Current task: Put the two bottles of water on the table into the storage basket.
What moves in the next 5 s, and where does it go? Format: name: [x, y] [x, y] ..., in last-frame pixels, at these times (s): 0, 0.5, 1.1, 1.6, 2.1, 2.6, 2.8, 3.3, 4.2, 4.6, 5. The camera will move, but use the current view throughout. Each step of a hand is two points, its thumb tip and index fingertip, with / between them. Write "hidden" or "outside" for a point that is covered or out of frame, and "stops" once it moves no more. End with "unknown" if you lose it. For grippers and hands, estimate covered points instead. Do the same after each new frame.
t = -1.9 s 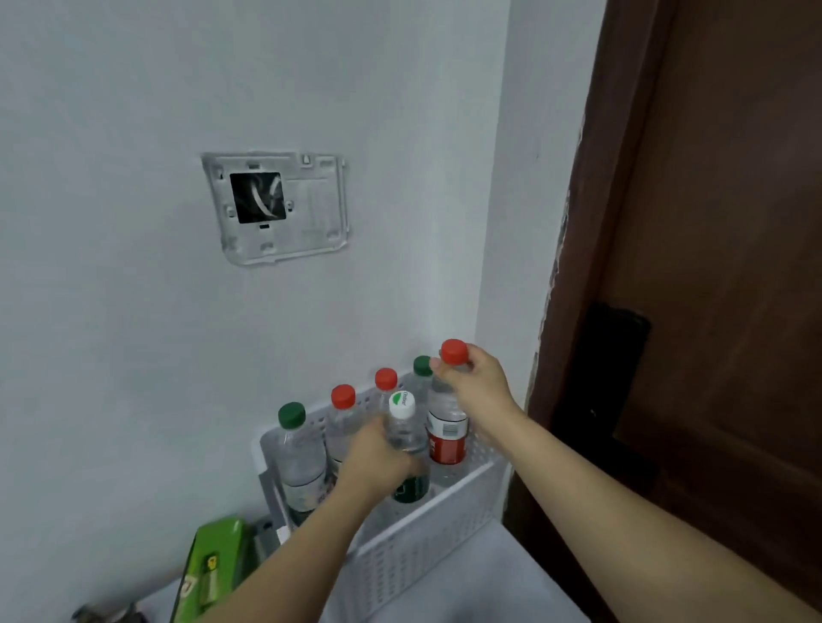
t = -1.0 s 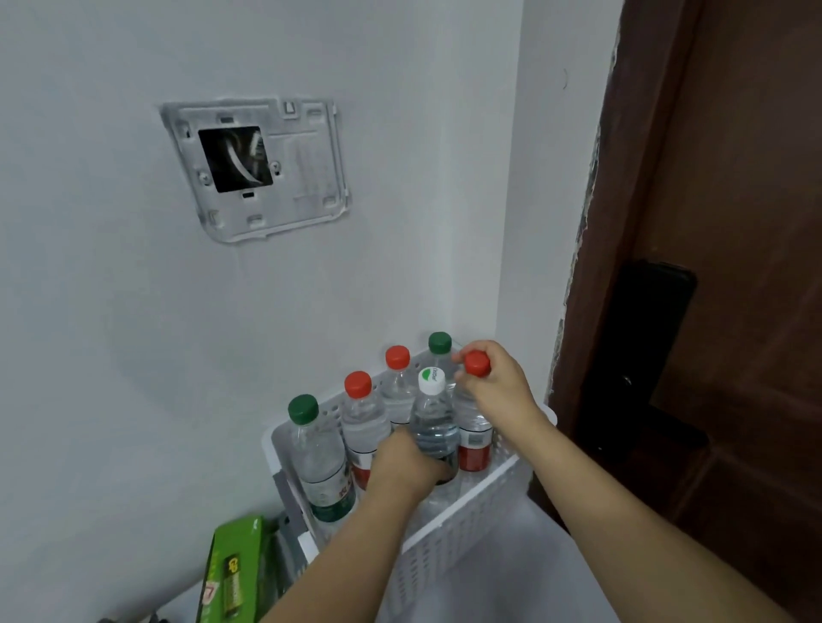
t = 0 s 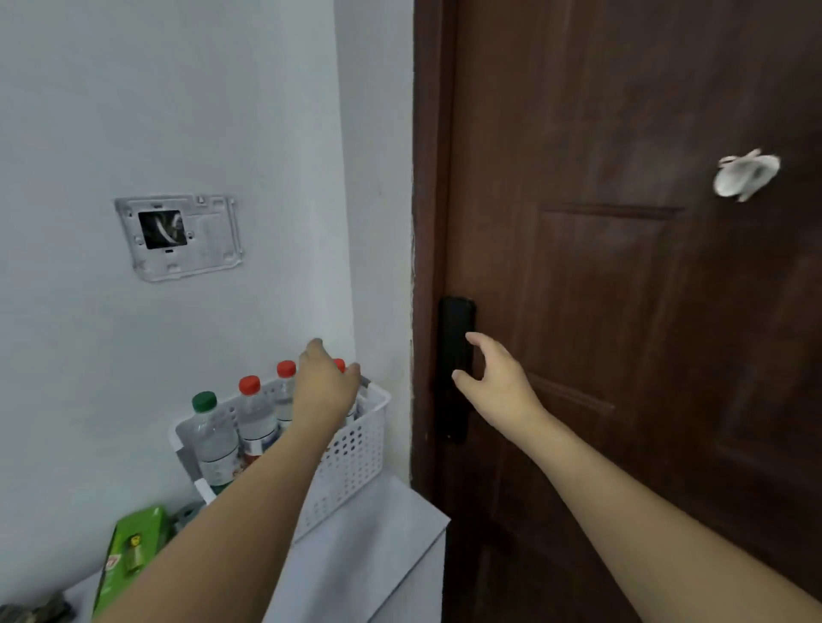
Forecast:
white-capped water bottle: [323, 436] [352, 486] hidden hidden hidden hidden hidden hidden hidden hidden hidden
left hand: [353, 363]/[320, 344] [714, 389]/[663, 322] outside unknown
right hand: [457, 366]/[469, 328] outside unknown

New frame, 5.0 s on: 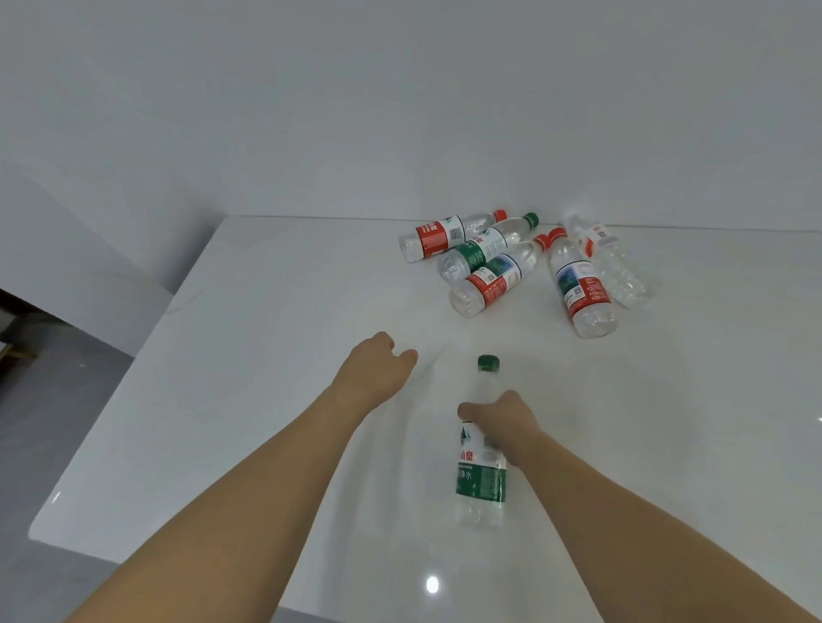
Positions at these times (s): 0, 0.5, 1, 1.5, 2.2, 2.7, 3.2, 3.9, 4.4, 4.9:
green-capped water bottle: [483, 444] [573, 313] [592, 291] [671, 172] hidden hidden hidden outside outside outside
red-capped water bottle: [496, 277] [509, 267] [507, 282] [447, 158] hidden hidden hidden outside outside outside
left hand: [411, 346]/[389, 339] [511, 264]/[496, 254] [519, 297]/[497, 281] [490, 155]/[440, 149] unknown
right hand: [459, 414]/[478, 415] [539, 284]/[573, 280] [564, 273]/[599, 264] [614, 103]/[663, 106] unknown

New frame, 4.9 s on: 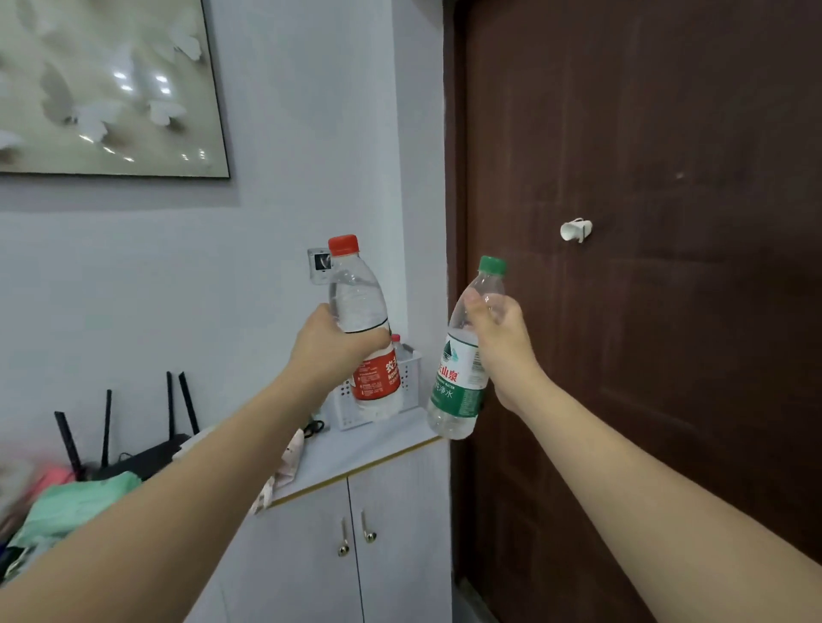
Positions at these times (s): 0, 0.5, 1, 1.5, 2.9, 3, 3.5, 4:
green-capped water bottle: [465, 352] [415, 320] [363, 318] [356, 351] stops
red-capped water bottle: [363, 329] [341, 301] [330, 317] [336, 353] [337, 361] stops
left hand: [390, 335]/[368, 318] [356, 306]/[339, 298] [343, 321]/[328, 313] [346, 358]/[334, 353] [347, 366]/[334, 358] [346, 359]/[332, 352] [397, 326]/[393, 311] [503, 339]/[504, 312]
right hand: [467, 290]/[477, 295] [418, 286]/[432, 285] [361, 298]/[370, 292] [349, 336]/[353, 337] [353, 349]/[360, 333] [358, 344]/[364, 329] [433, 322]/[448, 303] [542, 347]/[565, 317]

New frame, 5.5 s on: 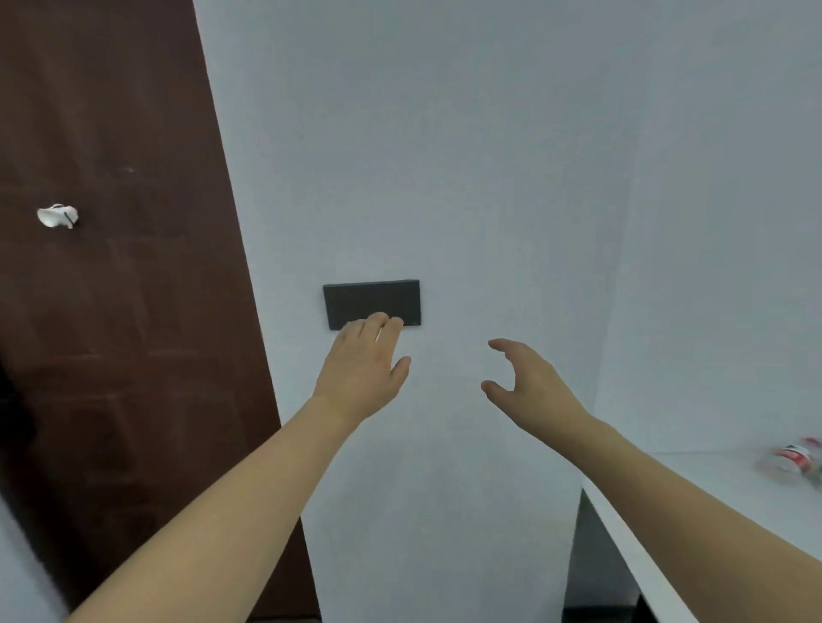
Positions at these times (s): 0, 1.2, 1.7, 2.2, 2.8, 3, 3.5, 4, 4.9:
red-capped water bottle: [792, 459] [792, 459] [792, 459] [792, 459] [800, 456] [793, 460] [807, 434] outside outside
left hand: [403, 356]/[390, 323] outside/[805, 344] outside outside [820, 464]/[785, 446] [813, 466]/[778, 449] outside/[805, 438] outside outside
right hand: [486, 379]/[492, 338] outside outside outside outside outside outside outside outside

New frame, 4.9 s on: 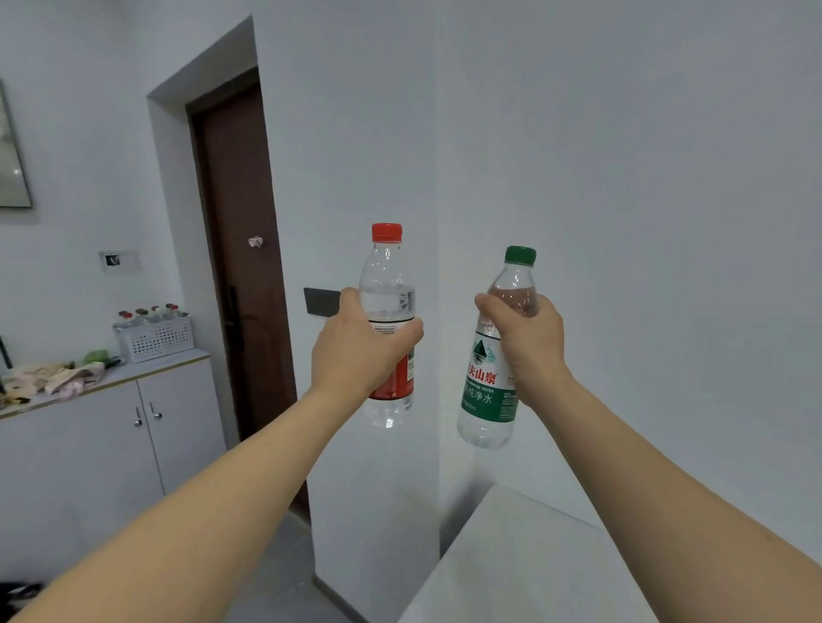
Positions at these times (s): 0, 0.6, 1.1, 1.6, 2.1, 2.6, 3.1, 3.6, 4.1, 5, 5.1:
red-capped water bottle: [388, 326] [228, 317] [157, 308] [135, 295] [144, 279] [126, 286] [127, 298] [130, 328] [133, 349] stops
green-capped water bottle: [496, 351] [296, 318] [198, 308] [166, 296] [174, 275] [153, 278] [152, 282] [150, 304] [150, 317] stops
left hand: [415, 320]/[375, 305] [236, 308]/[209, 294] [153, 297]/[131, 288] [125, 281]/[108, 275] [142, 266]/[126, 262] [123, 271]/[110, 271] [125, 278]/[114, 279] [137, 304]/[126, 302] [135, 317]/[129, 319] [142, 321]/[135, 322] [143, 320]/[135, 321]
right hand: [475, 298]/[493, 300] [282, 282]/[296, 285] [184, 278]/[200, 279] [156, 273]/[169, 273] [165, 256]/[173, 256] [148, 262]/[156, 263] [147, 268]/[154, 269] [143, 297]/[149, 294] [143, 315]/[146, 314] stops

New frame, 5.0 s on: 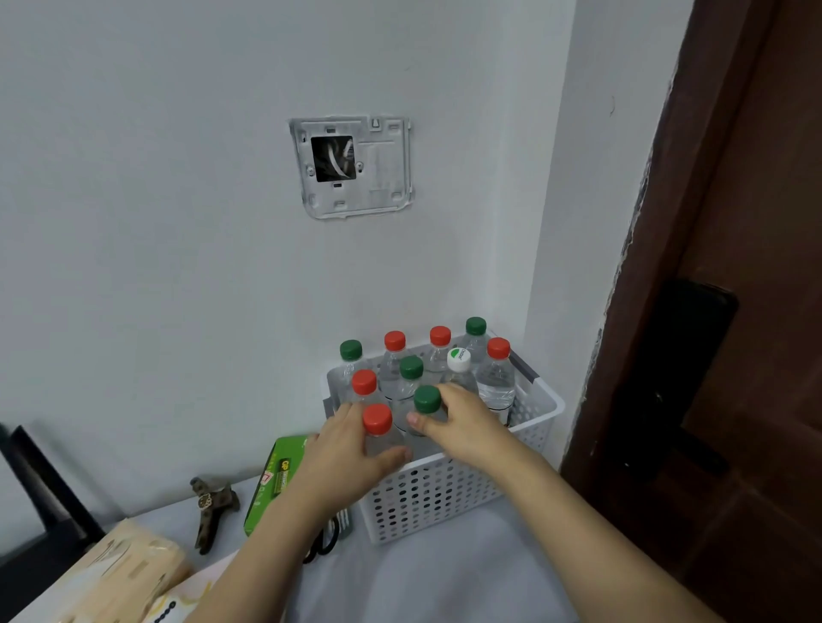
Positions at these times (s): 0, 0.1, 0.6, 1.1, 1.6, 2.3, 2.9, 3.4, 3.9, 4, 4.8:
red-capped water bottle: [380, 443] [379, 442] [382, 393] [382, 393] [382, 393] hidden hidden hidden hidden hidden hidden
left hand: [413, 444]/[387, 420] [416, 446]/[388, 419] [395, 392]/[375, 386] [493, 332]/[487, 295] outside unknown
right hand: [405, 412]/[409, 400] [406, 412]/[411, 400] [429, 407]/[439, 377] [581, 368]/[618, 309] unknown

